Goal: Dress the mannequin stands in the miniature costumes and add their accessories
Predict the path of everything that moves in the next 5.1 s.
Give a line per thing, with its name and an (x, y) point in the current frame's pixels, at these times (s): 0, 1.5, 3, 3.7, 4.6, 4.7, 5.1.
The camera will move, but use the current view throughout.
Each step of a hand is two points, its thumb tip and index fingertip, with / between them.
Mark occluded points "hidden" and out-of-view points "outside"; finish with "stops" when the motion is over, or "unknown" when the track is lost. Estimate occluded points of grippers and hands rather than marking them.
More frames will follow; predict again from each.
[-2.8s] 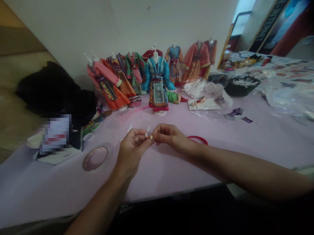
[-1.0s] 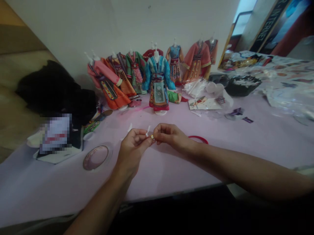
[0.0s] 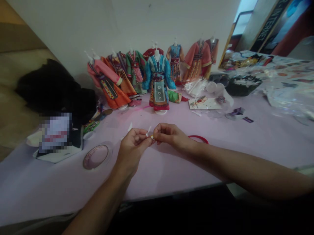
small yellow ornament: (152, 137) (152, 136) (141, 134) (144, 133) (142, 133) (144, 134) (147, 136)
small white tape strip: (148, 133) (146, 134) (136, 129) (138, 128) (137, 127) (137, 127) (140, 128)
left hand: (154, 139)/(146, 134) (151, 138)/(145, 133) (143, 133)/(135, 129) (144, 132)/(138, 130) (143, 131)/(137, 129) (144, 132)/(137, 129) (148, 135)/(140, 130)
right hand: (152, 137)/(155, 138) (152, 139)/(154, 140) (247, 64)/(246, 68) unknown

